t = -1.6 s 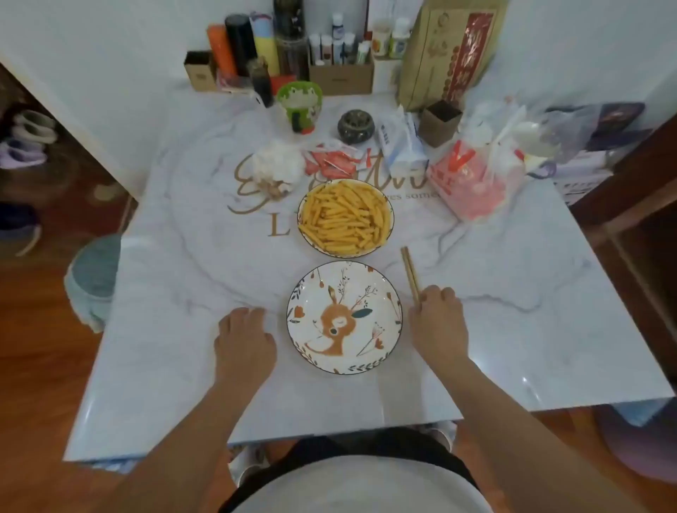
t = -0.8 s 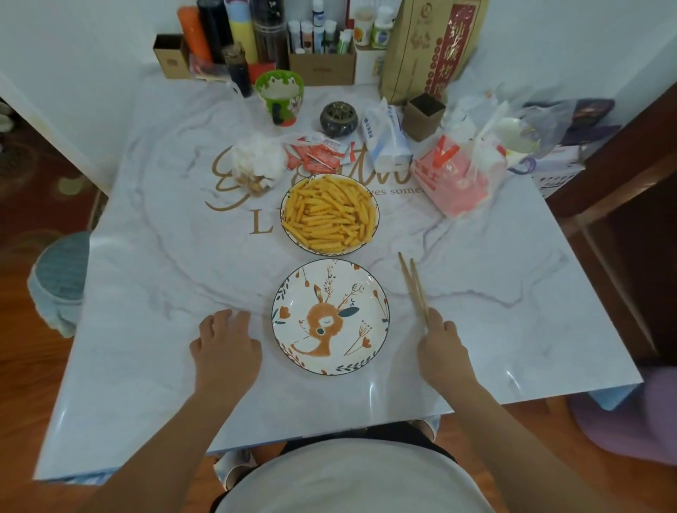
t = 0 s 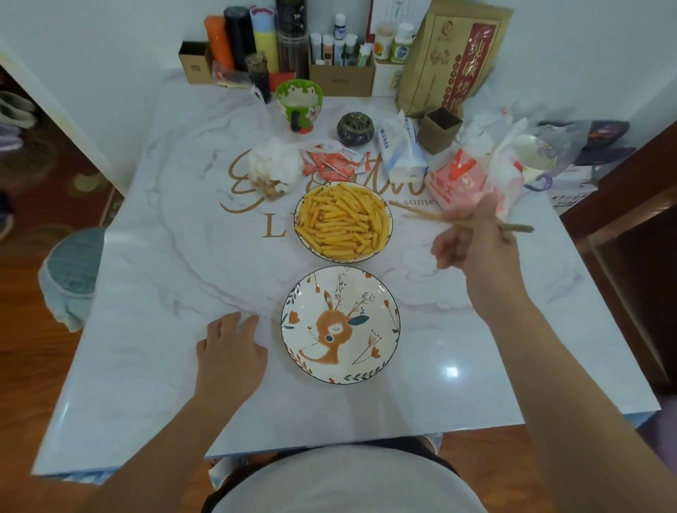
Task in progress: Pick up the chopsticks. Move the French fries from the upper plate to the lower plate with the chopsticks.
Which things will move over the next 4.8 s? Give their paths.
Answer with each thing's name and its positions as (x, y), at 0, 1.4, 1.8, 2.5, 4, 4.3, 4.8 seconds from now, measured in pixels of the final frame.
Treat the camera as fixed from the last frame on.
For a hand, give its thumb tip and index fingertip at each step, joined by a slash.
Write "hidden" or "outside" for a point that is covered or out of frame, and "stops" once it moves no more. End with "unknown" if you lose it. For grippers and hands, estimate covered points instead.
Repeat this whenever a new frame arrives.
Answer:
pair of wooden chopsticks: (460, 219) (376, 210) (363, 215) (381, 234) (436, 256) (429, 255) (447, 250)
crinkle-cut French fry: hidden hidden (308, 244) (337, 285) (334, 295) stops
left hand: (250, 352)/(248, 326) (273, 260)/(285, 264) (274, 258)/(286, 260) (273, 263)/(288, 266) (283, 260)/(296, 266) (284, 264)/(298, 266) (302, 242)/(315, 233)
right hand: (490, 194)/(443, 221) (381, 191)/(364, 217) (362, 199)/(350, 223) (376, 212)/(373, 239) (448, 235)/(420, 260) (442, 234)/(412, 255) (464, 236)/(433, 250)

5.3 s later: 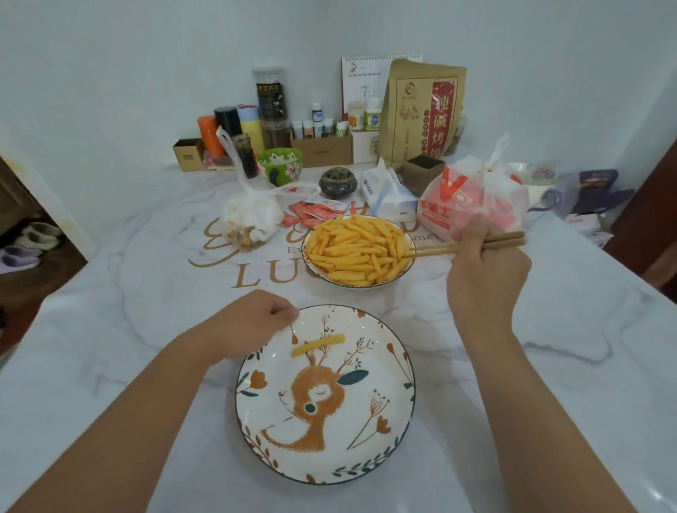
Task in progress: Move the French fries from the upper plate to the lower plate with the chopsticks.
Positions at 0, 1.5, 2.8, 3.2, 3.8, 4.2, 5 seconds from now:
pair of wooden chopsticks: (465, 246) (456, 217) (434, 228) (422, 223) (459, 225) (453, 226) (424, 250)
white plate with deer design: (325, 393) (297, 353) stops
crinkle-cut French fry: hidden hidden hidden hidden hidden (379, 275) (357, 277)
left hand: (297, 308)/(276, 329) (237, 282)/(256, 285) stops
right hand: (483, 216)/(455, 260) (482, 183)/(448, 213) (454, 174)/(436, 220) (440, 168)/(421, 214) (495, 175)/(455, 219) (485, 176)/(450, 216) (437, 215)/(415, 243)

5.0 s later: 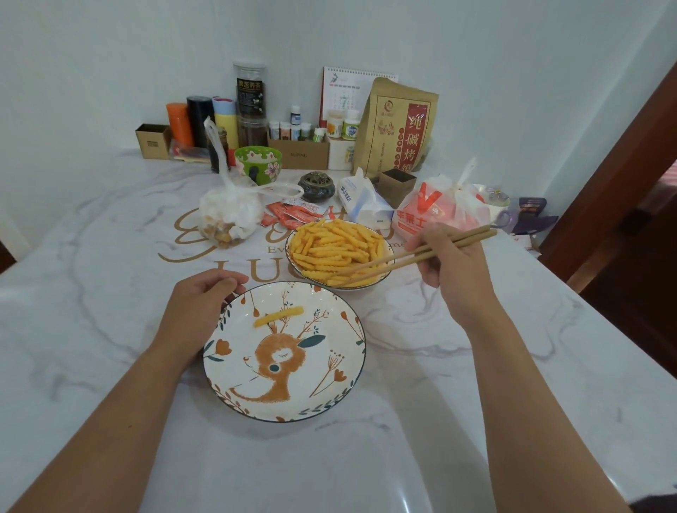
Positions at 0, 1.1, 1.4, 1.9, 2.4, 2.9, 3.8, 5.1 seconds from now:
pair of wooden chopsticks: (417, 255) (361, 264) (390, 251) (399, 256) (355, 274) (429, 252) (375, 276) (421, 253)
crinkle-cut French fry: (347, 278) (281, 312) stops
crinkle-cut French fry: hidden hidden hidden (323, 275) (279, 304) stops
crinkle-cut French fry: hidden hidden hidden hidden hidden (355, 292) (289, 345) (277, 349)
right hand: (429, 224)/(409, 248) (387, 212)/(365, 254) (414, 218)/(397, 243) (432, 223)/(397, 250) (381, 238)/(358, 264) (454, 215)/(435, 241) (403, 228)/(381, 263) (453, 217)/(422, 245)

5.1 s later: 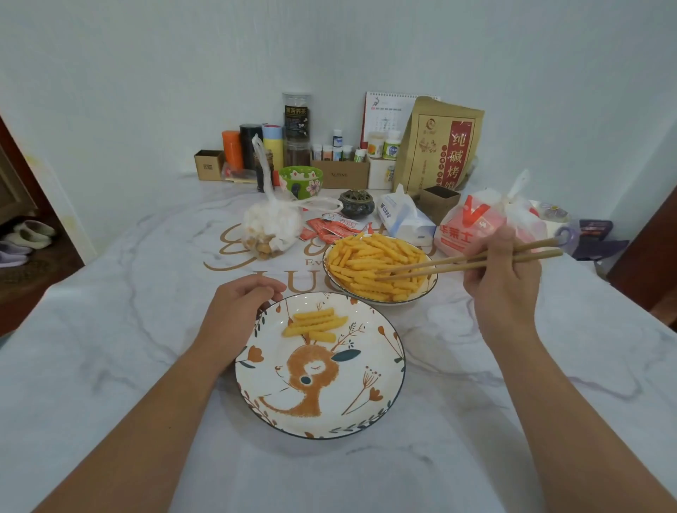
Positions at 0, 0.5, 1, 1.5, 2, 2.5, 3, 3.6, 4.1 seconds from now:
pair of wooden chopsticks: (469, 262) (414, 294) (466, 262) (473, 261) (430, 284) (487, 257) (476, 265) (456, 276) (460, 273)
crinkle-cut French fry: (387, 276) (325, 351) (318, 342) stops
crinkle-cut French fry: hidden hidden hidden (389, 284) (345, 323) (339, 327) stops
short French fry piece: hidden hidden hidden hidden hidden hidden (401, 295) (364, 328) (350, 334)
right hand: (506, 222)/(470, 253) (442, 234)/(417, 282) (491, 224)/(465, 252) (514, 215)/(475, 251) (452, 233)/(427, 272) (521, 211)/(481, 248) (497, 220)/(474, 261) (495, 215)/(469, 262) (496, 222)/(477, 257)

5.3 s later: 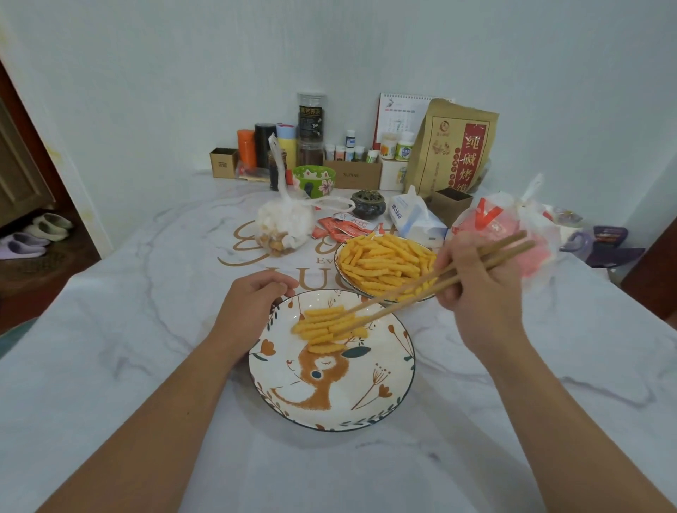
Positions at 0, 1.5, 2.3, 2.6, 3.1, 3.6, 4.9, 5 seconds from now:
pair of wooden chopsticks: (429, 285) (461, 269) (433, 287) (446, 281) (438, 303) (446, 275) (432, 270) (441, 271)
long French fry: hidden hidden (358, 285) (358, 286) (338, 359) stops
left hand: (276, 287)/(298, 289) (272, 296)/(293, 295) (274, 298)/(296, 298) (274, 298)/(296, 298) (270, 295)/(293, 296) (272, 298)/(295, 298) (257, 289)/(272, 280) (258, 290)/(273, 281)
right hand: (453, 232)/(437, 269) (491, 246)/(461, 263) (445, 253)/(421, 276) (468, 245)/(436, 273) (464, 248)/(445, 286) (465, 242)/(438, 269) (459, 246)/(428, 267) (464, 255)/(437, 268)

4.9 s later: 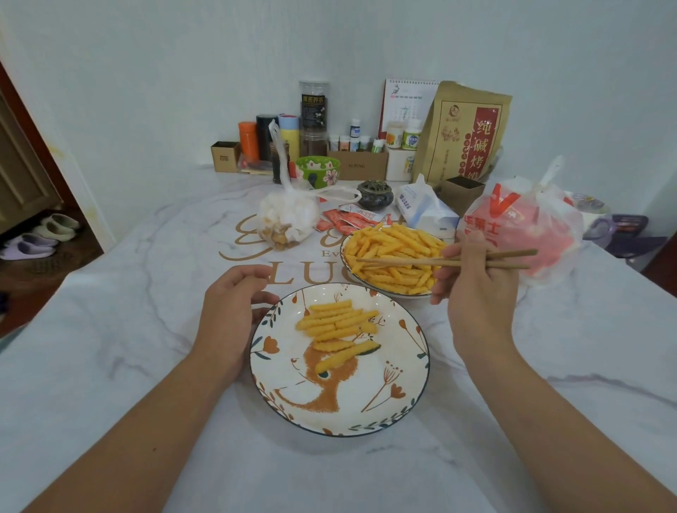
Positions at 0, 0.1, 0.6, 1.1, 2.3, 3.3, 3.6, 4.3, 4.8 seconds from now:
pair of wooden chopsticks: (446, 260) (457, 261) (400, 302) (488, 260) (423, 296) (461, 261) (485, 261) (447, 299) (428, 306)
crinkle-cut French fry: (363, 260) (366, 260) (297, 351) stops
crinkle-cut French fry: hidden hidden hidden hidden hidden hidden (371, 270) (362, 369) (366, 367)
right hand: (476, 233)/(443, 256) (481, 243)/(452, 257) (422, 255)/(408, 294) (511, 231)/(478, 250) (458, 238)/(430, 284) (475, 234)/(447, 252) (532, 221)/(478, 255) (486, 231)/(461, 282) (471, 238)/(444, 288)

